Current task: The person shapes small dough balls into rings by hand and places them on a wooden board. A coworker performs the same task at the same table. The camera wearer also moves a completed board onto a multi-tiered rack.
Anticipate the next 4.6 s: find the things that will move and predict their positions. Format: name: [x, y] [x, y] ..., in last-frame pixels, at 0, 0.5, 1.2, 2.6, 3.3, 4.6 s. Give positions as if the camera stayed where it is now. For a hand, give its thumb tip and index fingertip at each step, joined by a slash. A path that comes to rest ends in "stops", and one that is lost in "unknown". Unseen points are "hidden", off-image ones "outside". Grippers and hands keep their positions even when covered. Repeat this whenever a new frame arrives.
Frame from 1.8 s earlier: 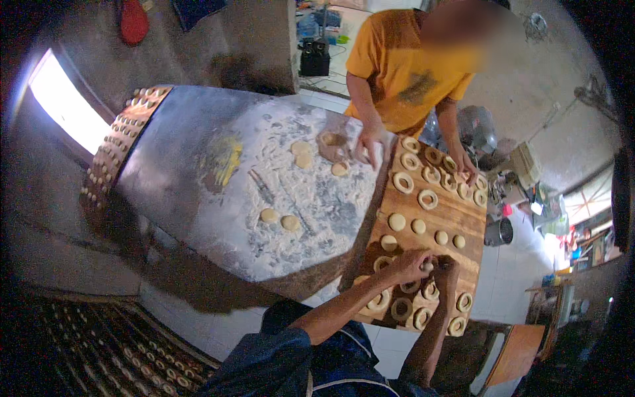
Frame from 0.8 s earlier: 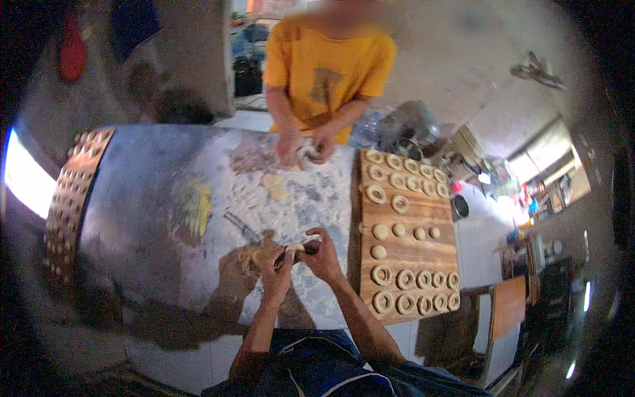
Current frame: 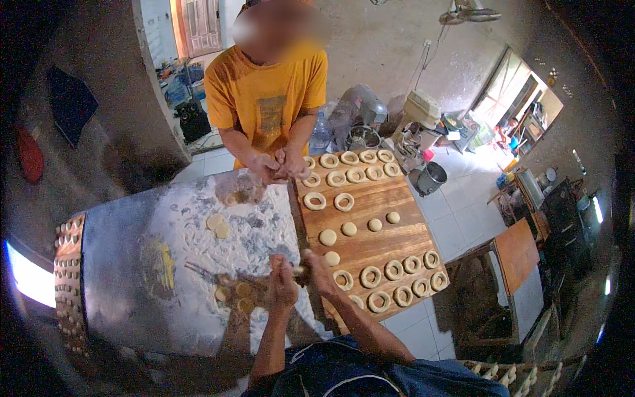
small dough piece: [300, 270] [353, 256] [420, 250] [424, 239] stops
small dough piece: [245, 305] [245, 305] [245, 305] [271, 292] [259, 301] [373, 269]
left hand: [290, 266]/[285, 262] [333, 244]/[343, 247] [409, 235]/[409, 243] [268, 293]/[264, 287] [263, 305]/[260, 290] [357, 267]/[352, 270]
right hand: [307, 252]/[301, 267] [365, 242]/[356, 255] [433, 239]/[420, 248] [292, 297]/[289, 281] [264, 303]/[260, 289] [377, 259]/[371, 271]

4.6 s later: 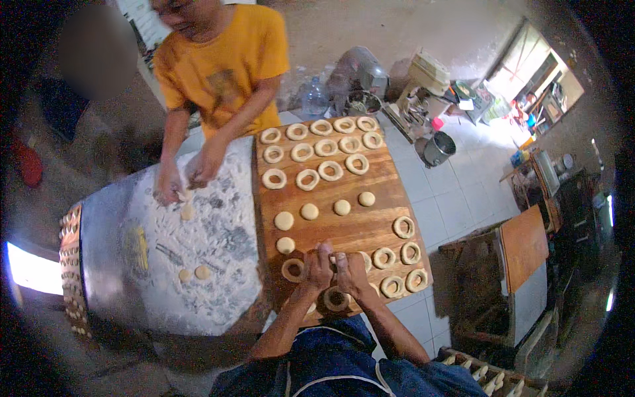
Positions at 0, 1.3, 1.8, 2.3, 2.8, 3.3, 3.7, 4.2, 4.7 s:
small dough piece: [333, 259] [373, 228] stops
small dough piece: [202, 272] [201, 278] [216, 281] [202, 279] [198, 281] [204, 279] [238, 272] [299, 259] [348, 244]
left hand: [321, 253]/[315, 257] [199, 274]/[194, 271] [212, 284]/[214, 278] [199, 279]/[203, 274] [195, 278]/[193, 269] [190, 274]/[194, 269] [214, 259]/[225, 263] [281, 240]/[294, 248] [333, 228]/[334, 231]
right hand: [332, 252]/[330, 262] [321, 270]/[315, 255] [215, 283]/[217, 277] [203, 289]/[198, 266] [204, 288]/[197, 260] [210, 258]/[211, 276] [240, 256]/[247, 266] [304, 247]/[299, 255] [350, 245]/[354, 234]

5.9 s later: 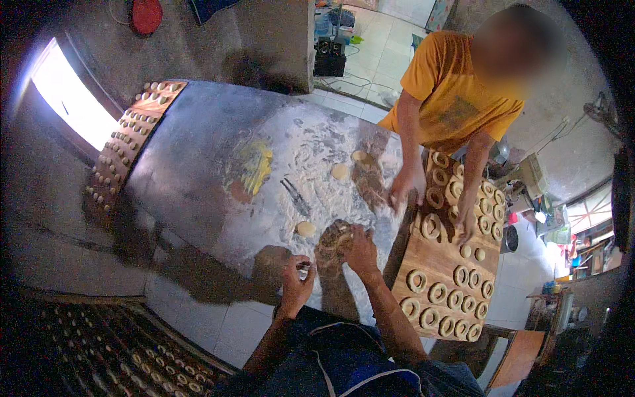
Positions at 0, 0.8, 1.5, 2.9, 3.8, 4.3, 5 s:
small dough piece: [344, 238] [350, 252] [410, 268] [445, 274] [446, 268] stops
small dough piece: [305, 228] [305, 228] [305, 228] [305, 228] [299, 230] [343, 250] [360, 257]
left hand: [315, 265]/[308, 260] [349, 250]/[352, 247] [401, 244]/[402, 253] [428, 252]/[423, 262] [304, 236]/[300, 226] [339, 251]/[337, 248] [349, 242]/[347, 242]
right hand: [342, 246]/[349, 228] [351, 259]/[358, 239] [432, 255]/[408, 265] [449, 281]/[453, 275] [418, 286]/[425, 274] [343, 256]/[351, 239] [384, 244]/[362, 253]

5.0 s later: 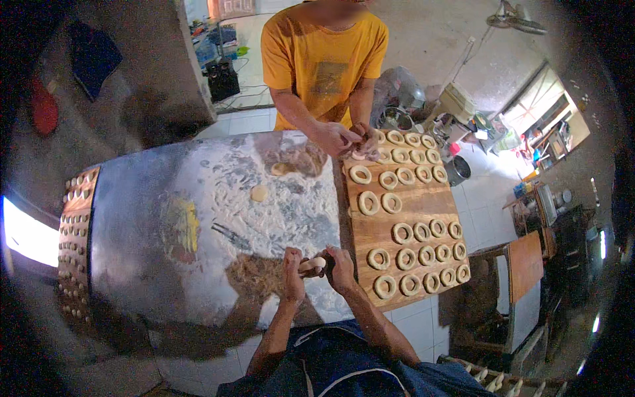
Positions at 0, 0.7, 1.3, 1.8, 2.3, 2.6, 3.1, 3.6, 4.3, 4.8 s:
small dough piece: [315, 264] [370, 251] [384, 253] [372, 232] stops
small dough piece: [259, 195] [259, 195] [259, 195] [259, 195] [259, 195] [255, 194] [299, 256] [312, 258] [371, 230] [426, 226]
left hand: [298, 255]/[297, 256] [354, 235]/[354, 248] [362, 244]/[360, 251] [349, 220]/[346, 223] [307, 204]/[301, 202] [263, 197]/[255, 189] [295, 259]/[297, 256] [313, 264]/[305, 248] [349, 229]/[355, 235] [415, 213]/[416, 220]
right hand: [330, 243]/[315, 259] [374, 238]/[366, 258] [392, 249]/[387, 256] [378, 238]/[382, 217] [401, 260]/[401, 249] [378, 269]/[378, 262] [302, 260]/[304, 244] [322, 243]/[319, 248] [379, 226]/[372, 243] [426, 228]/[424, 239]

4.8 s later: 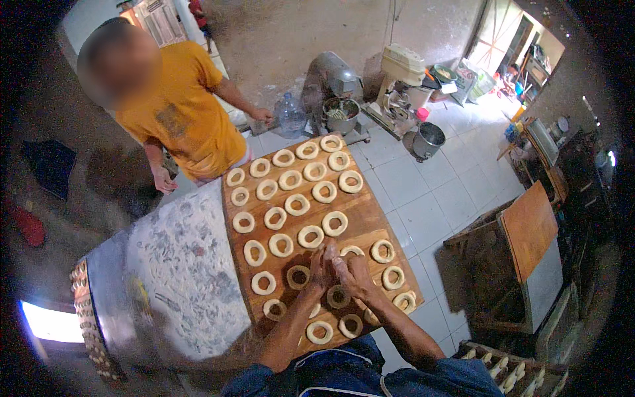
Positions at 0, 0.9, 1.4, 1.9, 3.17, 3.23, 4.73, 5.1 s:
wooden board of dough rings: [310, 240] [310, 240] [312, 240] [311, 245] outside outside hidden hidden
small dough piece: [334, 258] [369, 216] [365, 215] [365, 215] hidden hidden hidden hidden
left hand: [321, 244]/[330, 248] [370, 210]/[362, 202] [248, 332]/[243, 330] [246, 320]/[257, 312] outside outside unknown
right hand: [334, 262]/[343, 270] [406, 264]/[411, 259] [403, 268]/[403, 268] [408, 259]/[404, 255] outside outside unknown

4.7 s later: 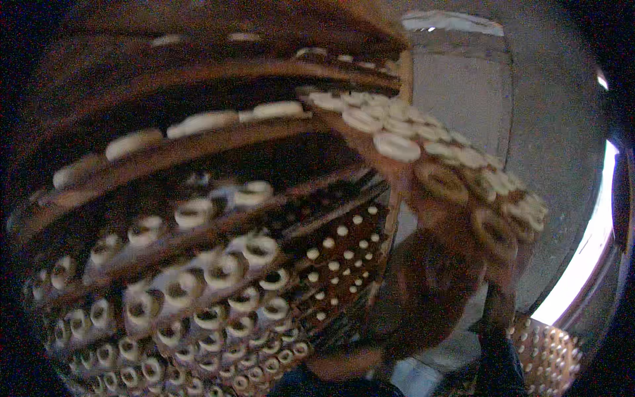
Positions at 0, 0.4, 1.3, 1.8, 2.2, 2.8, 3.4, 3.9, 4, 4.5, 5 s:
wooden board of dough rings: [437, 169] [415, 105] [396, 117] [378, 117] hidden hidden hidden hidden hidden hidden hidden
left hand: [414, 233]/[411, 221] [446, 108]/[434, 100] [359, 99]/[336, 113] [364, 112]/[330, 109] [392, 266]/[368, 255] outside unknown
right hand: [500, 219]/[515, 202] [483, 130]/[497, 121] [436, 113]/[435, 106] [414, 120]/[417, 106] [341, 282]/[332, 267] outside unknown

